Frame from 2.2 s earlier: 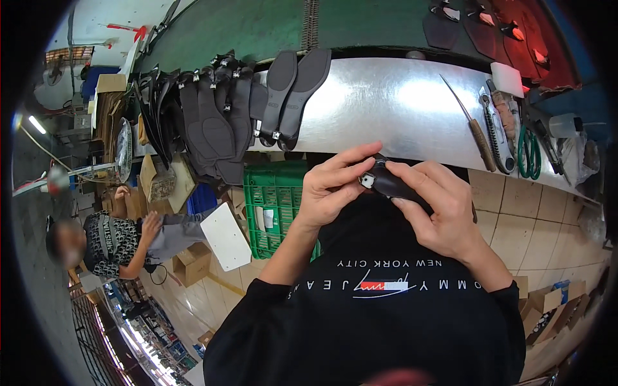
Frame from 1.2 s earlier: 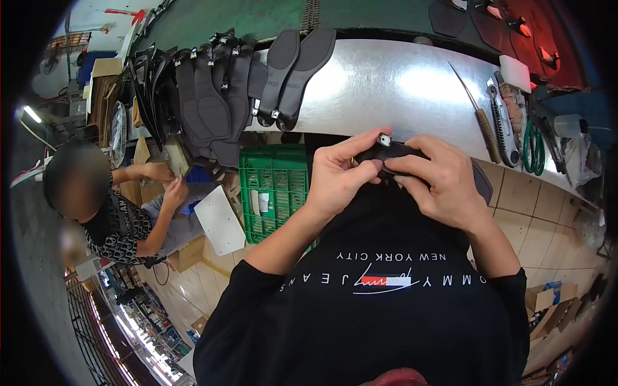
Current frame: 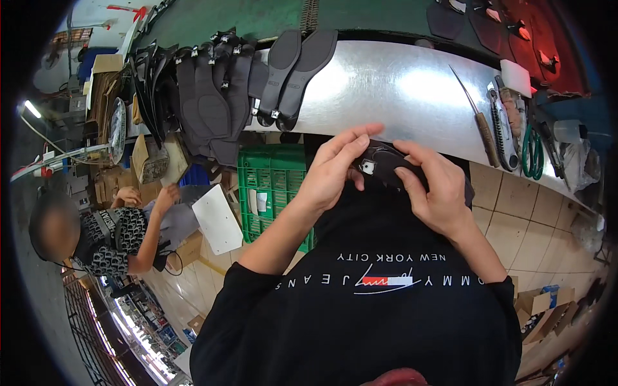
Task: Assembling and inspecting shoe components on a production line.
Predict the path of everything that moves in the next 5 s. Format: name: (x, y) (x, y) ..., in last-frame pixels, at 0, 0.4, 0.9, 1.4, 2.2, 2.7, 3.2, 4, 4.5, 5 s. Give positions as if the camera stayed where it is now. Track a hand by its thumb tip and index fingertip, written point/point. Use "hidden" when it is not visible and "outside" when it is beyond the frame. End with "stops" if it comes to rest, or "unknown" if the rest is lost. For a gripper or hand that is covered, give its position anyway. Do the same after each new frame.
black high-heel shoe sole: (401, 170) (399, 176) (398, 178) (368, 88) (404, 89) (415, 116) (406, 138) (322, 83) (349, 71) (326, 45)
wooden-handled metal file: (479, 115) (479, 115) (479, 115) (479, 115) (386, 164) (375, 176) (378, 163) (385, 152) (377, 161) (414, 145)
left hand: (361, 136)/(377, 126) (373, 147)/(384, 153) (380, 168)/(382, 166) (313, 116)/(316, 104) (357, 120)/(363, 128) (313, 113)/(360, 128) (281, 126)/(352, 137) (310, 109)/(358, 120) (317, 100)/(366, 119) (294, 75)/(315, 78)
right hand: (398, 172)/(402, 153) (398, 173)/(406, 170) (395, 178)/(404, 175) (467, 103)/(473, 84) (394, 165)/(387, 133) (380, 175)/(378, 139) (391, 165)/(383, 160) (393, 157)/(393, 155) (387, 166)/(387, 162) (419, 153)/(413, 154)

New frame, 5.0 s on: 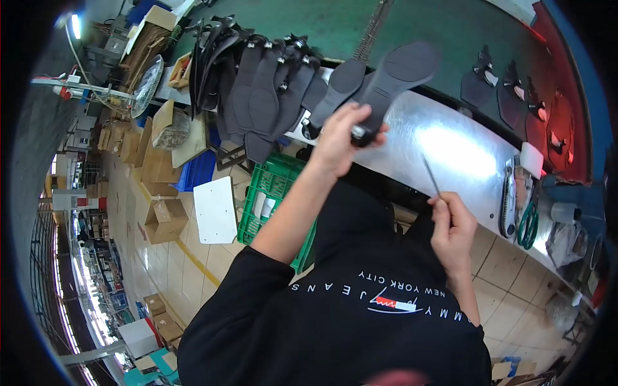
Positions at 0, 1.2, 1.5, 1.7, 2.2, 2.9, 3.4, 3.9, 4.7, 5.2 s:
black high-heel shoe sole: (388, 87) (356, 84) stops
black high-heel shoe sole: (478, 80) (476, 78) (486, 70) (481, 156) (426, 195) (419, 209) (416, 210) (417, 212) (425, 213) (414, 212)
wooden-handled metal file: (438, 194) (484, 167) (490, 178) stops
left hand: (354, 103)/(369, 112) (476, 82)/(475, 70) (478, 62)/(476, 51) (469, 136)/(472, 118) (381, 173)/(385, 148) (378, 201)/(381, 176) (379, 201)/(384, 178) (374, 204)/(388, 179) (372, 208)/(396, 190) (384, 190)/(402, 176)
right hand: (438, 202)/(433, 202) (483, 181)/(485, 163) (500, 180)/(506, 164) (510, 176)/(504, 154) (458, 206)/(459, 174) (420, 229)/(424, 198) (419, 229)/(423, 197) (417, 226)/(420, 193) (415, 224)/(415, 199) (414, 221)/(416, 193)

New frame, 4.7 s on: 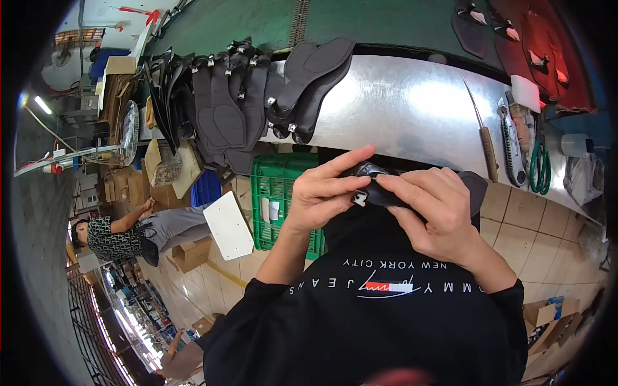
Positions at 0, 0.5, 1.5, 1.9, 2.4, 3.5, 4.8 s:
black high-heel shoe sole: (410, 191) (398, 192) (399, 188) (397, 189) (399, 177) (408, 185) (378, 119)
wooden-handled metal file: (483, 128) (483, 128) (483, 128) (483, 128) (483, 128) (483, 128) (444, 171)
left hand: (352, 199)/(369, 176) (358, 178)/(377, 155) (353, 159)/(370, 149) (358, 166)/(372, 149) (348, 148)/(368, 127) (380, 181)/(384, 175) (347, 145)/(358, 146)
right hand: (402, 206)/(390, 181) (400, 202)/(393, 172) (394, 207)/(387, 189) (385, 208)/(390, 192) (388, 204)/(388, 191) (398, 189)/(406, 186) (442, 167)/(432, 148)

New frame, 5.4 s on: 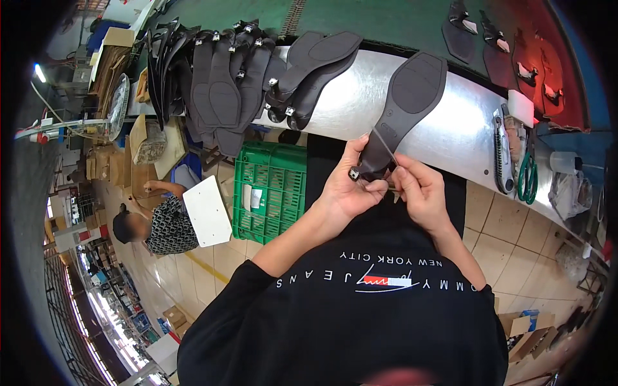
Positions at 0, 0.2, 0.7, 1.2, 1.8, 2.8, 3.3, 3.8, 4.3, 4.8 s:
black high-heel shoe sole: (401, 114) (404, 118) (404, 127) (412, 145) (342, 106) (375, 79) (322, 75) hidden hidden hidden
wooden-handled metal file: (398, 166) (387, 182) (400, 169) (370, 179) (384, 168) (383, 182) (398, 123) (356, 100) (384, 108) (420, 88)
small stack of black shoe soles: (306, 79) (306, 79) (306, 79) (306, 79) (306, 79) (306, 79) (305, 75) (318, 81) (347, 98) (246, 71)
left hand: (363, 134)/(365, 147) (346, 122)/(367, 138) (296, 129)/(360, 138) (283, 119)/(351, 135) (319, 110)/(350, 134) (349, 80)/(366, 96) (311, 57)/(292, 52) (322, 80)/(300, 83) (349, 83)/(353, 86) (216, 74)/(236, 62)
right hand: (401, 173)/(393, 152) (390, 180)/(385, 151) (400, 172)/(387, 158) (378, 194)/(372, 185) (389, 174)/(389, 170) (388, 189)/(385, 190) (387, 112)/(378, 113) (343, 85)/(341, 88) (370, 110)/(368, 107) (407, 77)/(393, 72)

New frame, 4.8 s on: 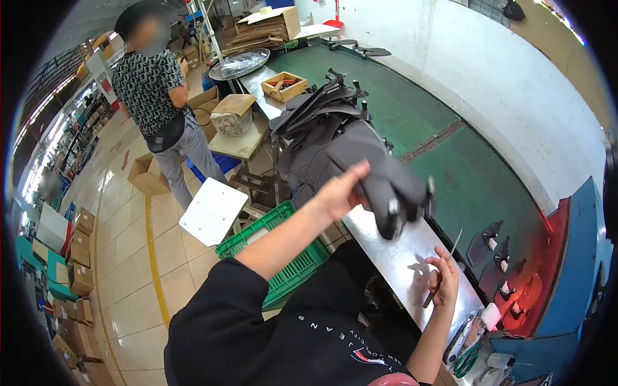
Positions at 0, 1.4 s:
small stack of black shoe soles: (381, 183) (363, 176)
left hand: (365, 164)/(374, 167) (398, 199)/(393, 213)
right hand: (441, 259)/(435, 251) (443, 278)/(443, 267)

